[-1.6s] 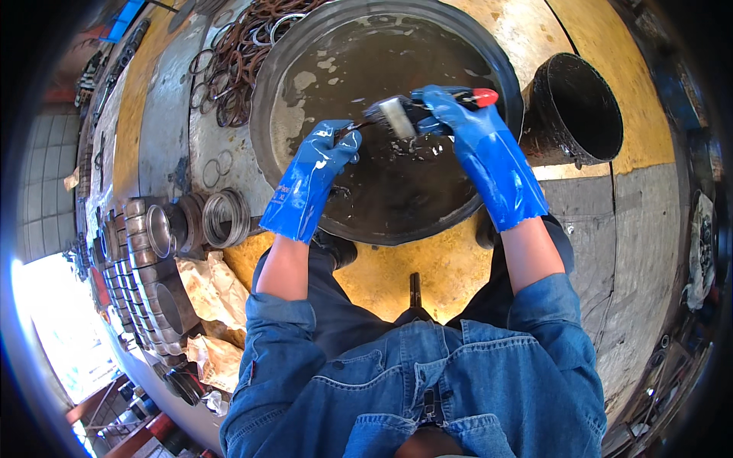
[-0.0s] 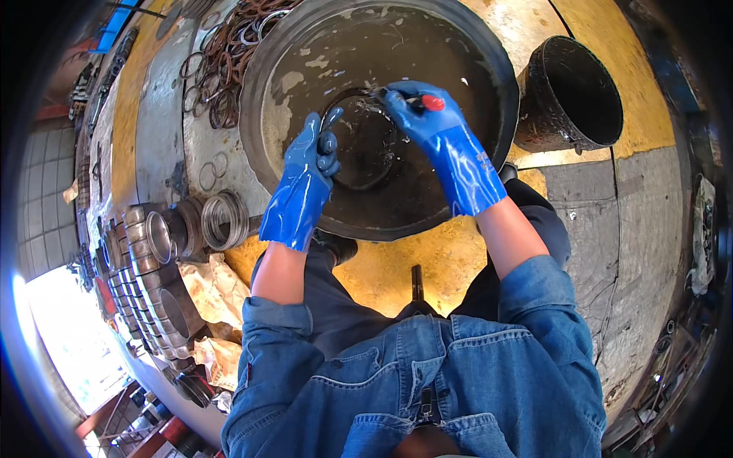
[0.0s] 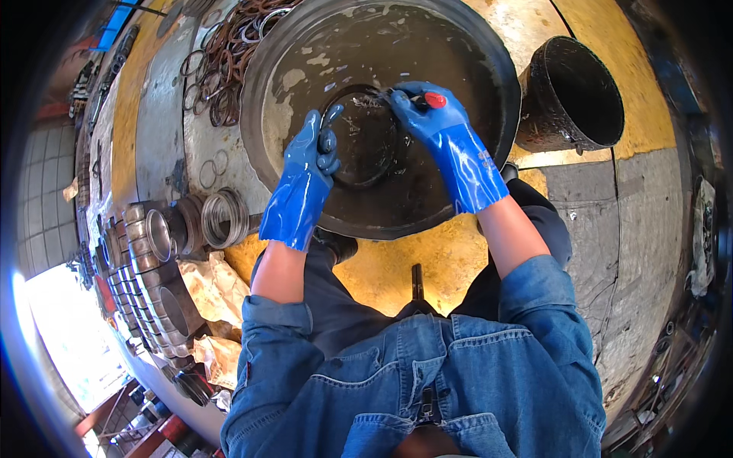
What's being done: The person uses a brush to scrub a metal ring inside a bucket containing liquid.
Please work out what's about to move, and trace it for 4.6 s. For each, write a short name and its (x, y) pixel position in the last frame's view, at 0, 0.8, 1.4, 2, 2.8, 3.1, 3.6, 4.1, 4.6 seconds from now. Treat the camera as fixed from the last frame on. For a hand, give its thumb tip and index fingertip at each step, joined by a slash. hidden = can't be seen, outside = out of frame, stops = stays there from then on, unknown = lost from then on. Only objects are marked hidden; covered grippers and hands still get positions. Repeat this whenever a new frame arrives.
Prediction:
brush with red-tipped handle: (412, 101) (391, 131) (393, 129) (405, 114) (426, 122) (408, 132) (410, 125) (384, 130) (385, 149)
large dark metal ring: (360, 136) (366, 133) (367, 131) (370, 127) (344, 109) (347, 103) (382, 135) (346, 134) (357, 123)
left hand: (314, 114)/(336, 115) (337, 110)/(354, 112) (344, 113)/(358, 113) (347, 113)/(354, 112) (309, 105)/(322, 97) (278, 115)/(305, 94) (377, 148)/(375, 124) (334, 115)/(337, 112) (345, 118)/(347, 110)
right hand: (397, 97)/(398, 96) (394, 132)/(388, 115) (396, 122)/(382, 101) (386, 114)/(389, 110) (404, 121)/(408, 129) (395, 118)/(390, 128) (405, 128)/(402, 115) (386, 135)/(367, 114) (377, 142)/(369, 144)

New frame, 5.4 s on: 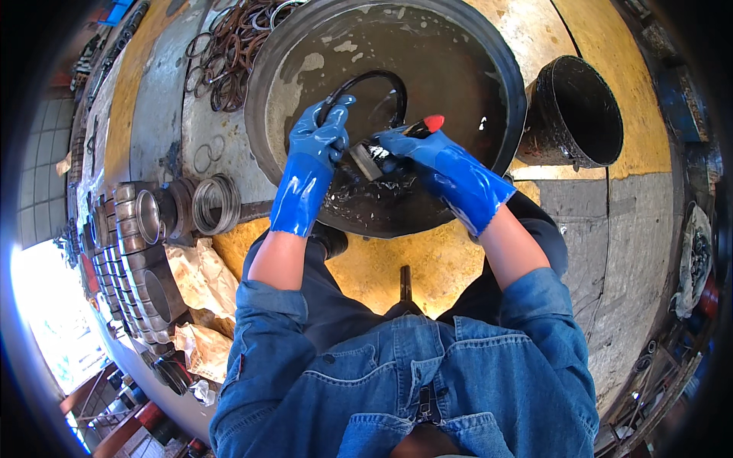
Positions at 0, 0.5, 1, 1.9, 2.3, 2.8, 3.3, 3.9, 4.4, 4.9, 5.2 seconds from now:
brush with red-tipped handle: (393, 144) (412, 103) (412, 134) (396, 148) (392, 142) (409, 119) (395, 144) (425, 119) (411, 138) (424, 122) (428, 109)
large dark metal ring: (362, 117) (361, 123) (359, 111) (358, 116) (360, 114) (367, 124) (374, 118) (379, 138) (368, 137) (377, 153) (379, 146)
left hand: (344, 110)/(346, 102) (328, 113)/(337, 103) (337, 106)/(343, 95) (338, 109)/(344, 99) (338, 106)/(344, 97) (347, 114)/(356, 106) (350, 115)/(354, 104) (371, 125)/(374, 122) (359, 129)/(350, 114) (366, 143)/(370, 135) (360, 138)/(366, 129)
right hand: (386, 138)/(381, 140) (401, 104)/(394, 90) (400, 130)/(400, 137) (385, 143)/(386, 148) (394, 146)/(387, 136) (412, 122)/(400, 101) (385, 138)/(380, 138) (419, 115)/(421, 104) (397, 141)/(402, 144) (405, 122)/(403, 123) (409, 100)/(406, 109)

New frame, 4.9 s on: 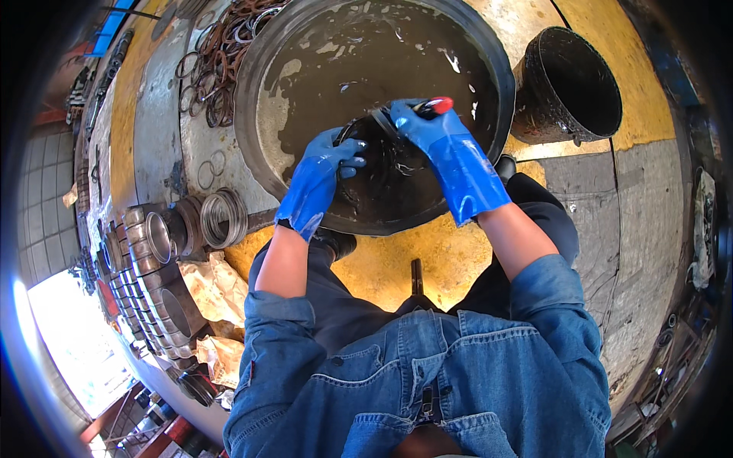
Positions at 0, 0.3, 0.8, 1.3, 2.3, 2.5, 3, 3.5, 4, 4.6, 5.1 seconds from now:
brush with red-tipped handle: (410, 113) (413, 99) (412, 101) (373, 128) (386, 157) (395, 138) (439, 94) (428, 111) (400, 113) (389, 124) (385, 116)
large dark metal ring: (369, 151) (368, 144) (367, 147) (341, 142) (338, 140) (336, 124) (349, 130) (347, 118) (356, 118) stops
left hand: (356, 143)/(359, 134) (348, 138)/(354, 128) (345, 139)/(349, 126) (317, 123)/(339, 120) (314, 120)/(332, 118) (291, 107)/(318, 99) (297, 119)/(325, 112) (304, 114)/(337, 113) (320, 113)/(348, 116) (314, 110)/(345, 115) (309, 114)/(342, 120)
right hand: (391, 117)/(390, 117) (392, 94)/(391, 103) (394, 96)/(390, 103) (363, 121)/(355, 135) (373, 161)/(383, 169) (387, 145)/(387, 139) (430, 85)/(425, 82) (417, 100)/(411, 103) (388, 123)/(390, 115) (391, 129)/(387, 119) (387, 114)/(372, 90)

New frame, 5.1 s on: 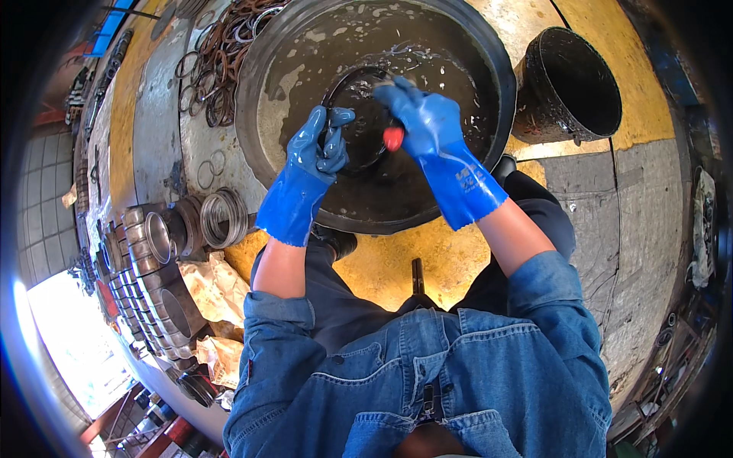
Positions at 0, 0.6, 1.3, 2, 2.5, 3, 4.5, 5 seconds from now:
brush with red-tipped handle: (391, 114) (403, 125) (408, 121) (385, 129) (378, 144) (391, 127) (487, 68) (501, 66)
large dark metal ring: (359, 119) (342, 103) (359, 112) (339, 128) (349, 113) (347, 115) (402, 127) outside
left hand: (316, 110)/(348, 118) (320, 106)/(335, 104) (356, 111)/(323, 77) (317, 102)/(321, 105) (312, 104)/(320, 102) (316, 103)/(321, 100) (360, 135)/(366, 142) (279, 43)/(288, 45)
right hand: (393, 112)/(379, 89) (392, 116)/(387, 123) (404, 120)/(409, 113) (385, 131)/(369, 116) (377, 137)/(369, 139) (384, 131)/(380, 119) (482, 51)/(471, 61) (502, 49)/(488, 56)

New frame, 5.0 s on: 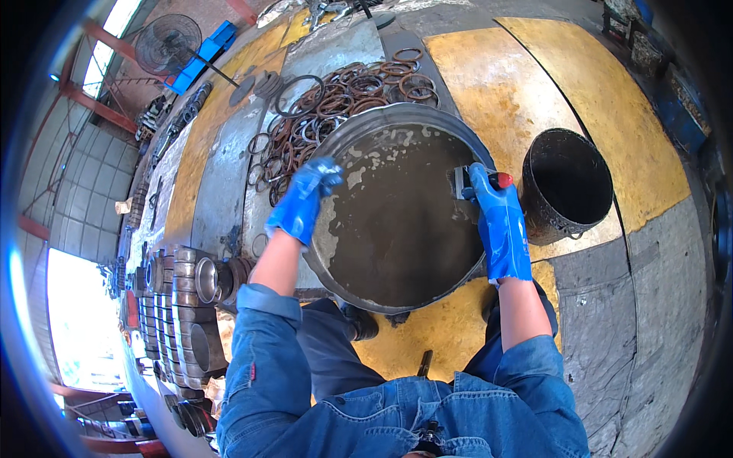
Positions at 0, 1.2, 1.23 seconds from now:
left hand: (327, 160)/(334, 162) (404, 242)/(403, 238) (404, 241)/(405, 237)
right hand: (476, 169)/(471, 175) (470, 177)/(466, 190) (472, 179)/(468, 191)

